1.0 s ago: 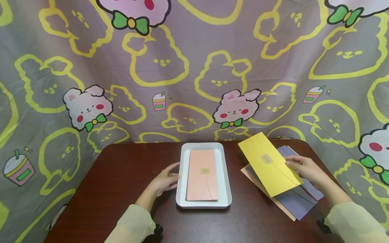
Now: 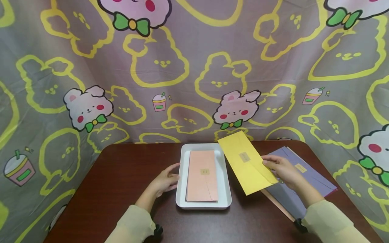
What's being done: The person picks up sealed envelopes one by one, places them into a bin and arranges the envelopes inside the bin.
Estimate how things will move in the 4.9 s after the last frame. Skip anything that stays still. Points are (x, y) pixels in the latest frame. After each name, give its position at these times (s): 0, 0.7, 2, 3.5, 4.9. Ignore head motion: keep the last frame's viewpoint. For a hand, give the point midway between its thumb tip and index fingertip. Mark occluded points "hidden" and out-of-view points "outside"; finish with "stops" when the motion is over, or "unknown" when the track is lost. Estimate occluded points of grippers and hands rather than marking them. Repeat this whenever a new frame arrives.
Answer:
yellow envelope: (246, 162) (229, 162) (208, 167) (202, 173) (202, 175)
right hand: (261, 161) (243, 163) (220, 169) (214, 175) (224, 165)

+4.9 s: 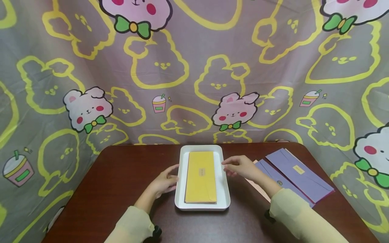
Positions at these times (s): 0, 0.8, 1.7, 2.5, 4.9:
right hand: (223, 167) (253, 156) (279, 165) (284, 181) (284, 183)

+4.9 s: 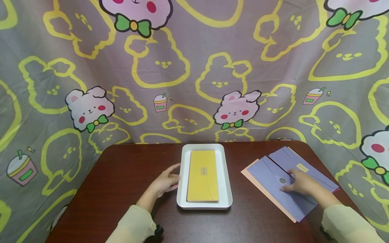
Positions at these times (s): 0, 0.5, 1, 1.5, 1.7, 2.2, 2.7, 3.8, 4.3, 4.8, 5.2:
purple envelope with round seal: (280, 186) (279, 185) (278, 184) (276, 183) (276, 181) (273, 177) (268, 173) (253, 165) (242, 162) (232, 162) (223, 164)

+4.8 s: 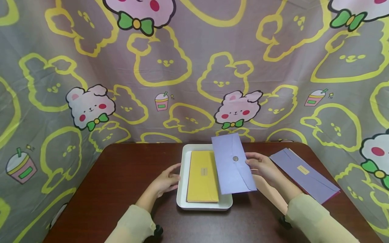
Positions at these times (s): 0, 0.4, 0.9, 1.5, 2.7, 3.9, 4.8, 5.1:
purple envelope with round seal: (233, 163) (224, 164) (215, 166) (209, 169) (204, 173) (201, 173) stops
right hand: (245, 158) (236, 160) (227, 162) (221, 165) (215, 169) (224, 164) (253, 153) (264, 157)

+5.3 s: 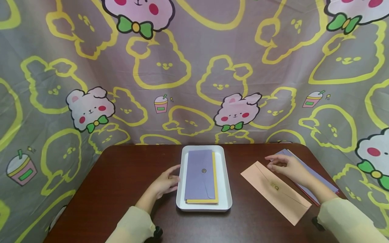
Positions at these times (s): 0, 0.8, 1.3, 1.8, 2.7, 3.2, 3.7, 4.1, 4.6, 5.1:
peach envelope with gold seal: (275, 191) (275, 191) (275, 191) (275, 191) (275, 191) (275, 189) (275, 189) (273, 187) (273, 185) (272, 180)
right hand: (268, 163) (278, 180) (281, 185) (282, 189) (283, 190) (284, 185) (285, 181) (283, 179) (283, 178) (283, 174)

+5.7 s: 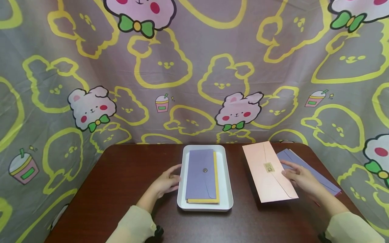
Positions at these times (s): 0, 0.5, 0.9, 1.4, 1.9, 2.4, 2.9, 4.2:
peach envelope with gold seal: (269, 171) (262, 167) (256, 165) (246, 165) (237, 166) (229, 169) (223, 171) (206, 172)
right hand: (281, 167) (275, 162) (268, 161) (258, 161) (249, 161) (241, 164) (235, 166) (217, 168)

